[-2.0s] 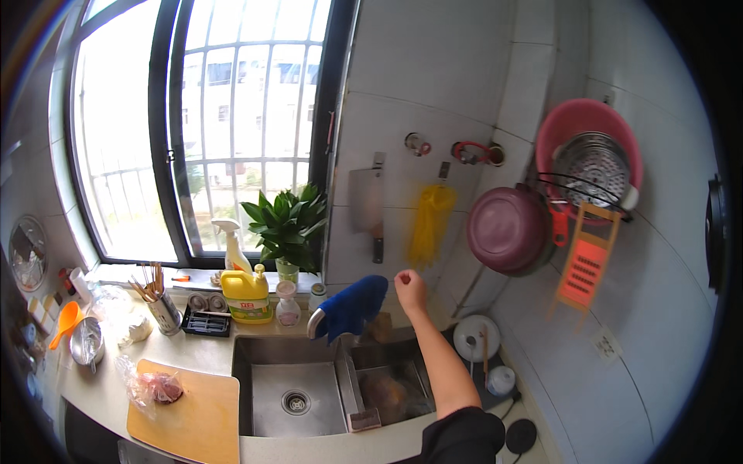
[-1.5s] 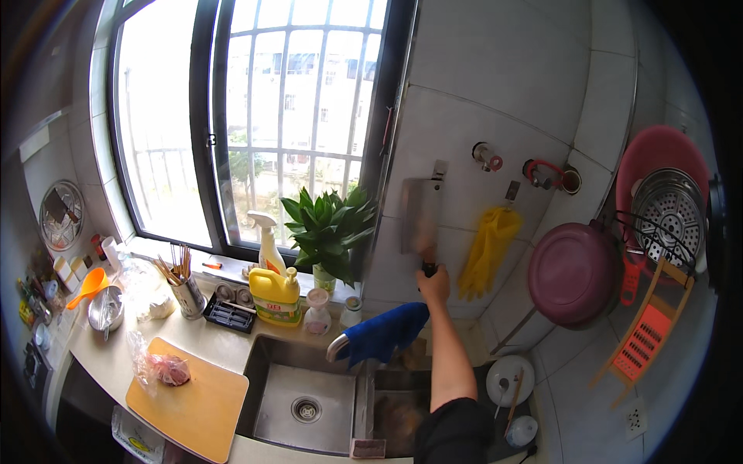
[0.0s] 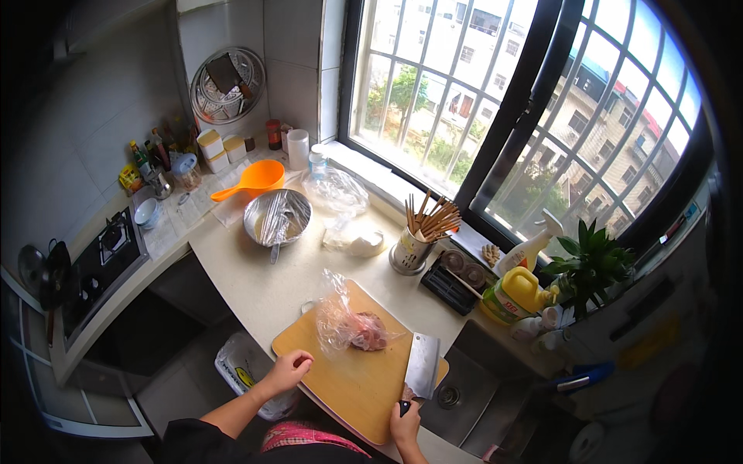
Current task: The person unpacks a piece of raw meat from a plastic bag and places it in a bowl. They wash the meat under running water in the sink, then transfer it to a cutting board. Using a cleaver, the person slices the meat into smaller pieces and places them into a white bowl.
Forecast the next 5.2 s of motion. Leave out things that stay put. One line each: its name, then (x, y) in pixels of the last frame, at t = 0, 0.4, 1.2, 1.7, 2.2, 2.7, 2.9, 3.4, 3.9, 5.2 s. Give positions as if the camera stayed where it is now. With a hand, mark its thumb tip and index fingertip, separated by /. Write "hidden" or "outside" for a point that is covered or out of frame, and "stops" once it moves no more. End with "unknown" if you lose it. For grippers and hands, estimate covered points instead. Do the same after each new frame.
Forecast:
clear plastic bag: (346, 321) (353, 323) (356, 365) (367, 380) (375, 369) (378, 366) (365, 362) (371, 364) (372, 372) (432, 384)
piece of raw red meat: (367, 332) (367, 332) (362, 369) (369, 375) (366, 367) (367, 369) (355, 365) (373, 363) (370, 376) (392, 377)
left hand: (310, 361)/(311, 359) (352, 328)/(354, 315) (352, 334)/(356, 326) (335, 371)/(340, 374) (351, 339)/(367, 346) (341, 343)/(352, 350) (344, 341)/(360, 350) (341, 331)/(355, 330) (309, 342)/(317, 341) (150, 228)/(151, 239)
right hand: (396, 404)/(408, 403) (387, 395)/(394, 393) (398, 340)/(391, 345) (412, 359)/(403, 361) (418, 365)/(417, 359) (431, 347)/(424, 341) (389, 362)/(387, 356) (414, 361)/(413, 354) (384, 376)/(381, 370) (417, 390)/(428, 379)

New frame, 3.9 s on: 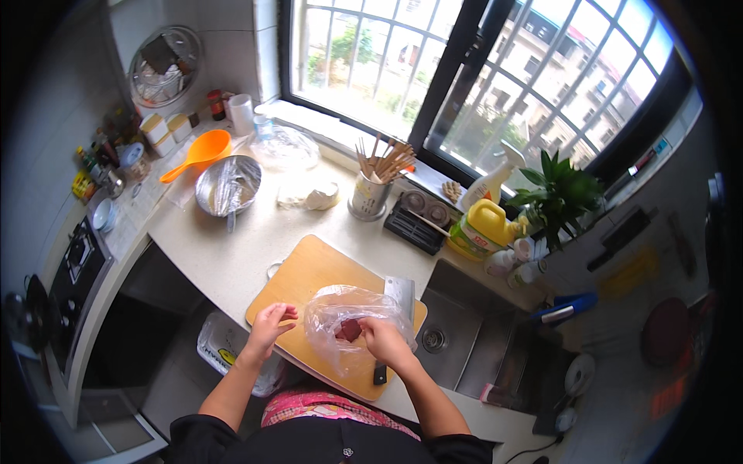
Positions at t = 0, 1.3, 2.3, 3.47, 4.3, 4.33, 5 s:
clear plastic bag: (352, 326) (416, 330) (392, 337) (359, 330) (368, 335) (369, 335) (379, 331)
piece of raw red meat: (349, 331) (372, 328) (346, 328) (336, 340) (352, 334) (353, 335) (367, 327)
white bowl: (106, 215) (105, 212) (106, 231) (296, 298) stops
left hand: (281, 305)/(290, 303) (112, 227)/(114, 237) (105, 250)/(102, 259) (307, 335)/(310, 334) (322, 315)/(326, 321) (321, 314)/(326, 319) (331, 304)/(322, 304)
right hand: (364, 328)/(360, 322) (401, 338)/(410, 325) (365, 334)/(368, 326) (325, 331)/(331, 320) (345, 327)/(346, 317) (346, 328)/(346, 318) (361, 331)/(355, 317)

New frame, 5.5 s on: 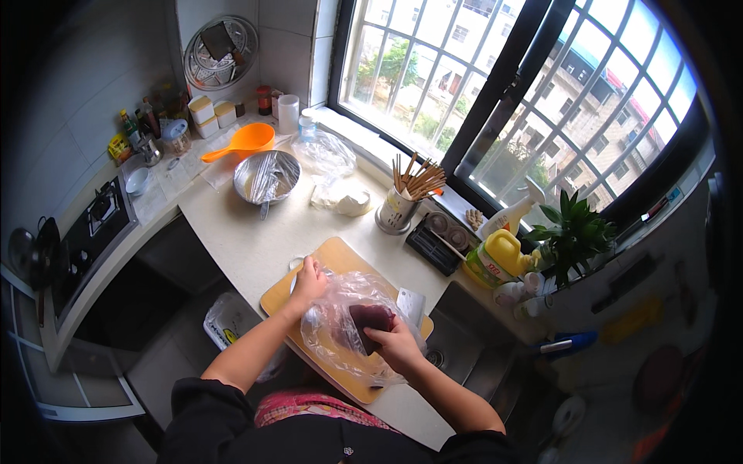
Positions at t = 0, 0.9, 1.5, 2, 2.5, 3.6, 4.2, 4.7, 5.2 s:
clear plastic bag: (352, 325) (219, 329) (194, 302) (226, 344) (248, 346) hidden hidden hidden hidden
piece of raw red meat: (370, 324) (332, 281) (314, 290) (314, 290) (314, 290) (314, 290) (330, 308) (452, 390) (494, 384)
white bowl: (311, 290) (311, 290) (311, 290) (311, 290) (311, 290) (311, 290) (332, 310) (450, 389) (490, 383)
left hand: (321, 270)/(315, 263) (175, 320)/(195, 298) (168, 309)/(194, 286) (217, 334)/(226, 327) (235, 331)/(239, 329) (270, 350)/(269, 344) (273, 353)/(275, 353) (413, 372)/(418, 367) (461, 377)/(463, 369)
right hand: (365, 330)/(364, 311) (335, 282)/(330, 269) (293, 310)/(286, 288) (246, 350)/(232, 341) (292, 364)/(285, 359) (336, 325)/(330, 330) (336, 338)/(330, 344) (428, 407)/(419, 410) (520, 388)/(513, 396)

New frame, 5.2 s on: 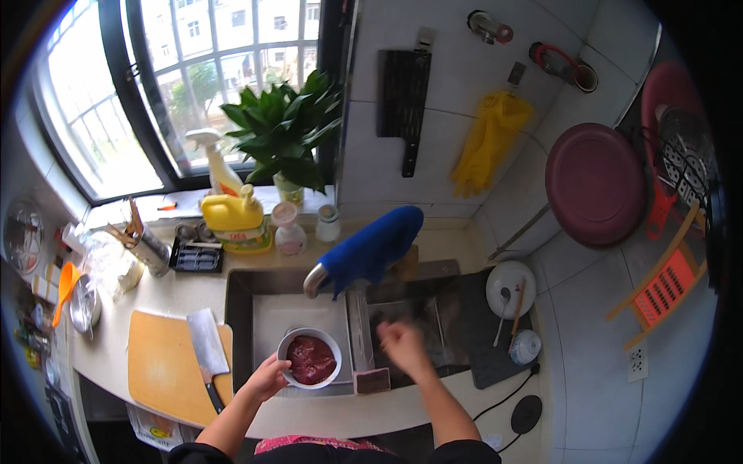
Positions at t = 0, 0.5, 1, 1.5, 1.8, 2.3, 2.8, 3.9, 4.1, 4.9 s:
piece of raw red meat: (310, 360) (302, 327) (309, 308) (314, 301) (314, 303) (313, 311) (306, 317) (335, 347) (338, 339) (338, 339)
white bowl: (310, 358) (303, 327) (311, 307) (315, 301) (317, 303) (315, 310) (310, 314) (335, 346) (338, 338) (338, 338)
left hand: (291, 363)/(297, 349) (291, 347)/(292, 333) (307, 331)/(309, 317) (315, 326)/(317, 312) (316, 328)/(318, 314) (314, 332)/(315, 318) (312, 336)/(310, 322) (322, 365)/(324, 361) (313, 360)/(315, 361) (321, 294)/(318, 284)
right hand: (380, 329)/(384, 339) (393, 232)/(400, 232) (403, 229)/(409, 237) (380, 235)/(391, 236) (396, 231)/(404, 234) (359, 312)/(356, 312) (312, 333)/(320, 310) (367, 340)/(363, 337) (382, 338)/(381, 333) (382, 245)/(383, 236)

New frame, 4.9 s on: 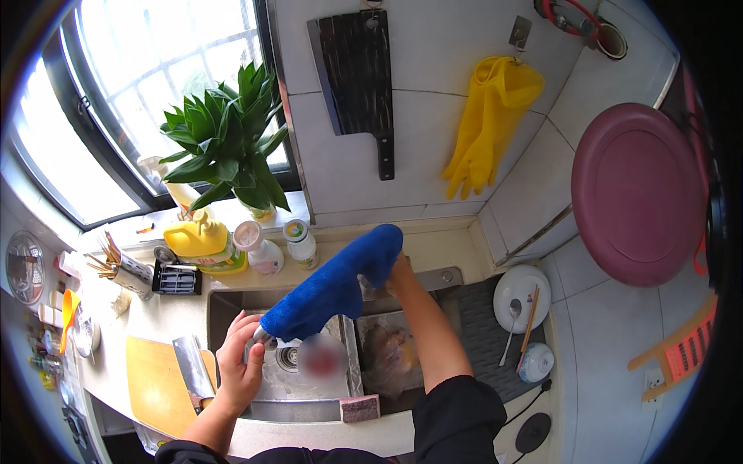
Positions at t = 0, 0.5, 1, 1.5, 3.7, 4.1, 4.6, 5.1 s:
piece of raw red meat: (322, 361) (322, 361) (322, 361) (322, 361) (308, 344) stops
white bowl: (322, 360) (322, 360) (322, 360) (322, 360) (308, 344) stops
metal faucet lever: hidden hidden (391, 278) (391, 265) (361, 265) stops
left hand: (264, 343)/(264, 327) (260, 346)/(259, 327) (254, 346)/(252, 325) (252, 347)/(252, 329) (301, 358)/(299, 349) stops
right hand: (359, 256)/(360, 245) (381, 257)/(384, 255) (392, 287)/(397, 278) (391, 255)/(391, 252) (301, 353)/(313, 332) (306, 353)/(304, 335) stops

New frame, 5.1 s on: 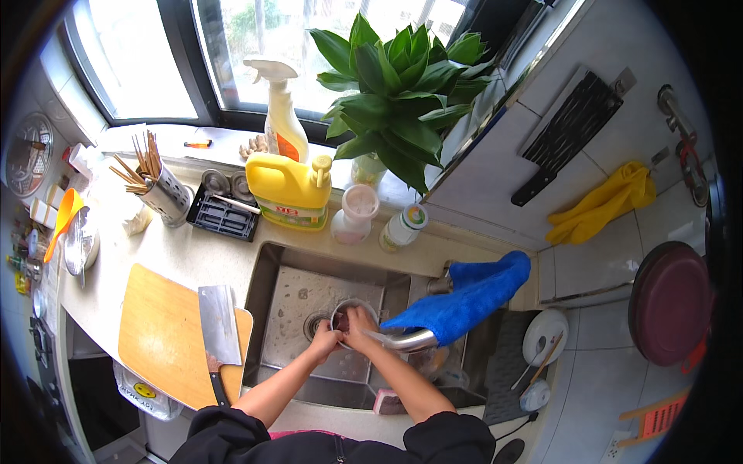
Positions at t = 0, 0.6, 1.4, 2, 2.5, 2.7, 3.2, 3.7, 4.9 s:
piece of raw red meat: (344, 321) (350, 327) (353, 319) (350, 323) (349, 323) (342, 326) (351, 338) (357, 333) (351, 327)
left hand: (343, 335)/(339, 323) (339, 335)/(336, 323) (343, 330)/(348, 322) (350, 330)/(348, 322) (351, 330)/(344, 320) (343, 334)/(343, 320) (340, 338)/(339, 323) (345, 334)/(343, 324) (341, 314)/(346, 311)
right hand: (341, 331)/(350, 311) (342, 318)/(351, 306) (352, 327)/(346, 316) (350, 330)/(355, 316) (351, 329)/(352, 314) (351, 330)/(352, 321) (346, 332)/(353, 317) (354, 324)/(356, 318) (352, 318)/(360, 307)

